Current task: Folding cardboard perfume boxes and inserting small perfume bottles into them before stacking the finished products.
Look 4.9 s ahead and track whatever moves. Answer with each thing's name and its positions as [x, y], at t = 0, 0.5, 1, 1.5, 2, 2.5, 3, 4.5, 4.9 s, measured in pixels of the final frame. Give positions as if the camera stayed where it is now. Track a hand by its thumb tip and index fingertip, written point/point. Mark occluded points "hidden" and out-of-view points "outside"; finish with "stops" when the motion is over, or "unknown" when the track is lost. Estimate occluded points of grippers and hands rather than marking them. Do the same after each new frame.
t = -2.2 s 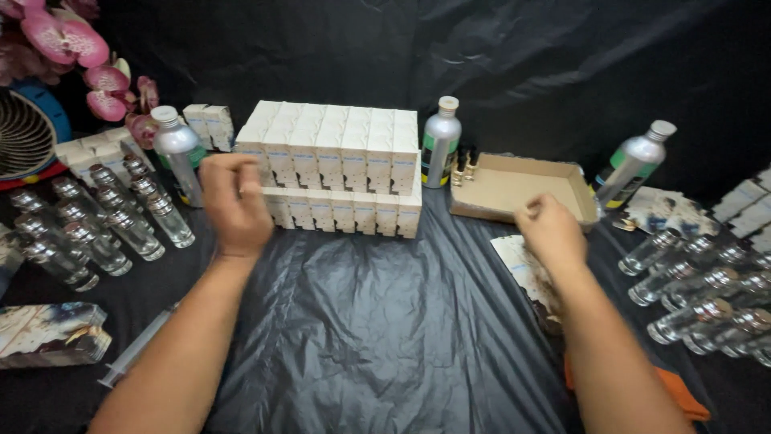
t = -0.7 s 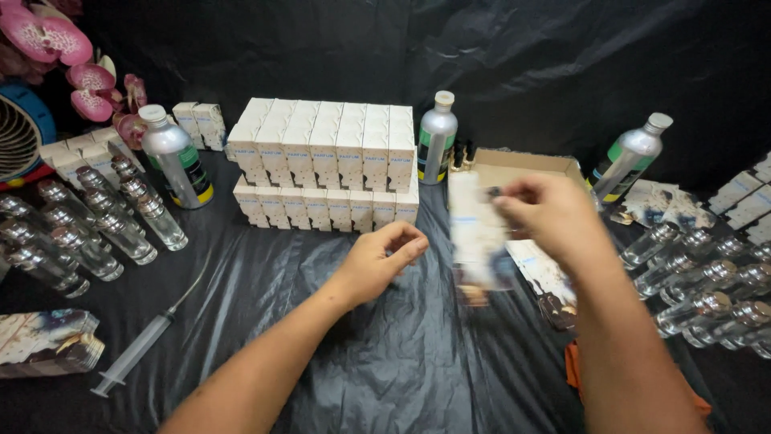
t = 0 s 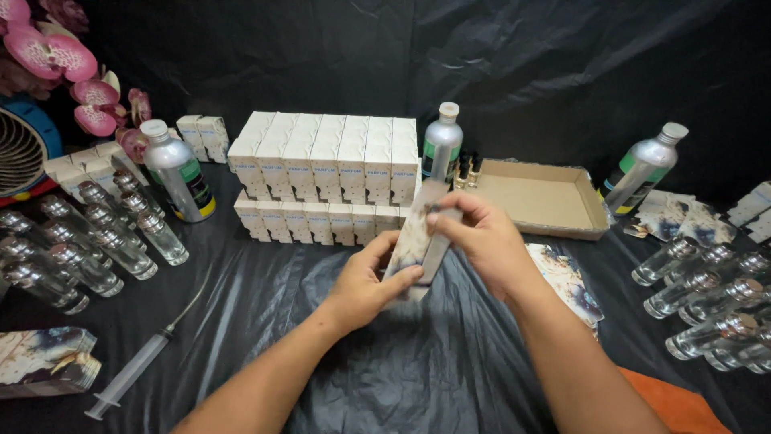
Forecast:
printed cardboard perfume box: [419, 245] [413, 218] [421, 224] [415, 222] [423, 227] [423, 227] [427, 230] [394, 241] [391, 245]
left hand: [422, 270]/[418, 239] [405, 253]/[404, 249] [409, 260]/[408, 256] [406, 258]/[404, 253] [411, 262]/[410, 256] [412, 263]/[411, 258] [416, 266]/[411, 260] [397, 252]/[389, 244] [389, 240]/[383, 235]
right hand: [426, 219]/[427, 206] [391, 244]/[401, 233] [418, 226]/[420, 216] [395, 251]/[398, 236] [412, 239]/[412, 225] [407, 241]/[405, 230] [442, 218]/[443, 203] [399, 279]/[392, 268] [398, 280]/[393, 271]

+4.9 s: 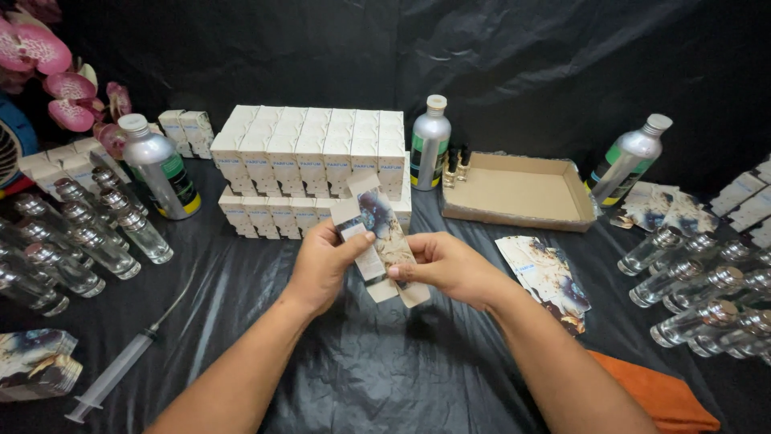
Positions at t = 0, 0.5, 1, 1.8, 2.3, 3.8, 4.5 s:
printed cardboard perfume box: [379, 239] [381, 242] [385, 241] [397, 258] [410, 273] [416, 282] [414, 280]
left hand: [377, 233]/[371, 229] [373, 232]/[366, 230] [372, 244]/[365, 227] [396, 262]/[386, 209] [409, 278]/[410, 232] [417, 288]/[418, 244] [413, 286]/[416, 242]
right hand: [386, 274]/[381, 265] [387, 278]/[382, 268] [394, 271]/[378, 263] [404, 256]/[398, 224] [418, 218]/[407, 198] [417, 223]/[416, 211] [420, 222]/[410, 211]

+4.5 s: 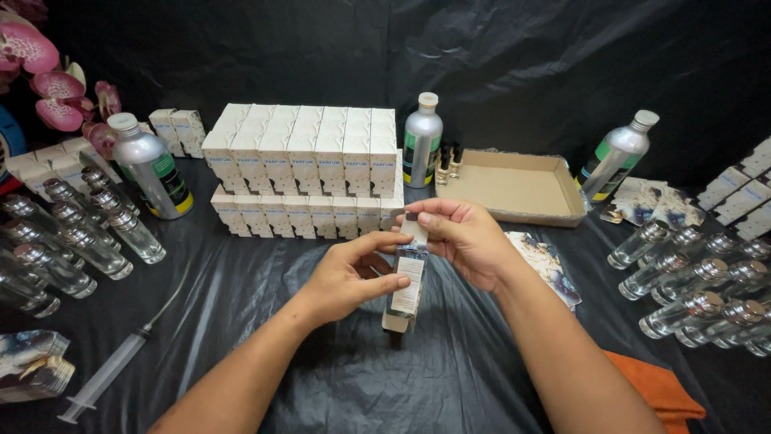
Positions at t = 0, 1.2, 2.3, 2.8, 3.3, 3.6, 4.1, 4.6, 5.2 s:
printed cardboard perfume box: [407, 276] [410, 283] [403, 273] [394, 267] [390, 241] [407, 229] [402, 247] [417, 273] [414, 270]
left hand: [406, 282]/[408, 239] [409, 286]/[413, 244] [401, 268]/[400, 230] [389, 260]/[385, 217] [368, 228]/[352, 210] [394, 268]/[383, 216] [400, 283]/[398, 215] [412, 304]/[420, 241] [408, 300]/[414, 239]
right hand: [412, 218]/[403, 208] [404, 227]/[407, 214] [412, 226]/[400, 222] [407, 235]/[395, 223] [402, 270]/[402, 209] [417, 222]/[448, 161] [402, 242]/[412, 198] [410, 223]/[411, 207] [409, 220]/[408, 204]

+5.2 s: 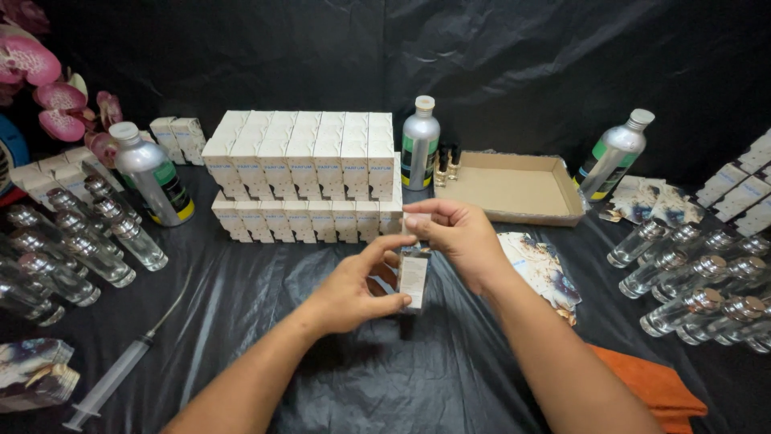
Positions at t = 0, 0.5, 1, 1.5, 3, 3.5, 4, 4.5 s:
printed cardboard perfume box: [413, 272] [413, 275] [413, 278] [411, 278] [410, 286] [405, 282] [397, 268] [399, 256]
left hand: [408, 303]/[413, 241] [408, 301]/[412, 241] [408, 296]/[414, 247] [407, 294]/[414, 245] [406, 295]/[414, 255] [402, 292]/[410, 251] [399, 288]/[407, 239] [393, 278]/[380, 212]
right hand: [407, 223]/[406, 207] [406, 220]/[402, 207] [408, 221]/[400, 214] [405, 224]/[399, 215] [402, 228]/[397, 223] [408, 223]/[396, 219] [389, 260]/[387, 206] [413, 227]/[402, 192]

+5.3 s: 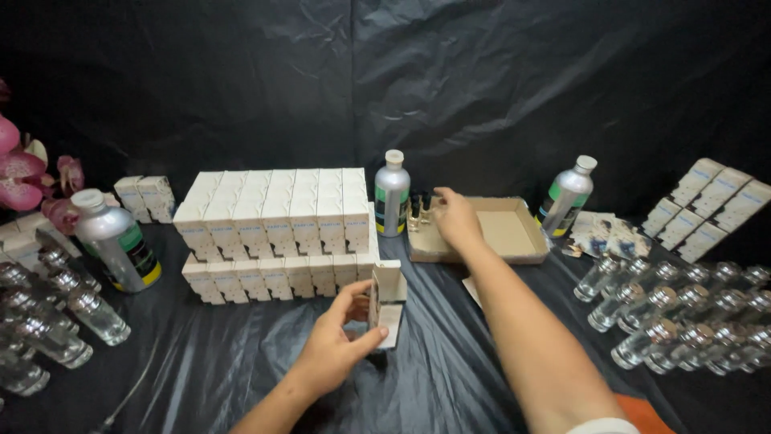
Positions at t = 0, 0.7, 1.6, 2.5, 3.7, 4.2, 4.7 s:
printed cardboard perfume box: [387, 311] [382, 307] [380, 317] [375, 314] [362, 300] [359, 300] [301, 229]
small perfume bottle with black cap: [436, 206] [441, 193] [379, 292] hidden hidden hidden hidden
left hand: [385, 326]/[376, 284] [379, 320]/[371, 280] [383, 326]/[371, 280] [378, 325]/[374, 285] [361, 303]/[346, 258] [349, 313]/[346, 277] [286, 238]/[276, 209]
right hand: [439, 211]/[436, 189] [449, 185]/[458, 173] [381, 288]/[378, 264] [378, 309]/[380, 239] [343, 348]/[374, 280] [388, 315]/[369, 271] [418, 303]/[412, 282]

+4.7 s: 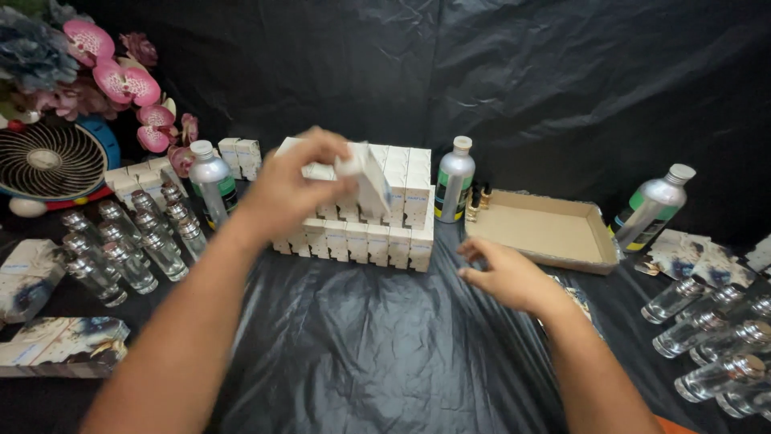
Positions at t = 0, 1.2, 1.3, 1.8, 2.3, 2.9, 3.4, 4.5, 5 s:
printed cardboard perfume box: [366, 180] [359, 119] [348, 113] [327, 126] [328, 127] [329, 127] [335, 125] stops
printed cardboard perfume box: [573, 301] [573, 301] [573, 301] [573, 301] [573, 301] [573, 301] [573, 301] [458, 258] [445, 261]
left hand: [353, 186]/[348, 158] [349, 115]/[344, 100] [336, 110]/[332, 94] [322, 121]/[324, 105] [323, 122]/[323, 107] [323, 123]/[325, 105] [340, 137]/[337, 123] [430, 275]/[428, 254] [443, 295]/[434, 247]
right hand: [463, 274]/[461, 255] [471, 298]/[474, 279] [471, 297]/[473, 278] [471, 297]/[473, 279] [472, 298]/[474, 279] [472, 297]/[473, 278] [548, 286]/[560, 275] [466, 253]/[472, 242] [440, 249]/[442, 237]

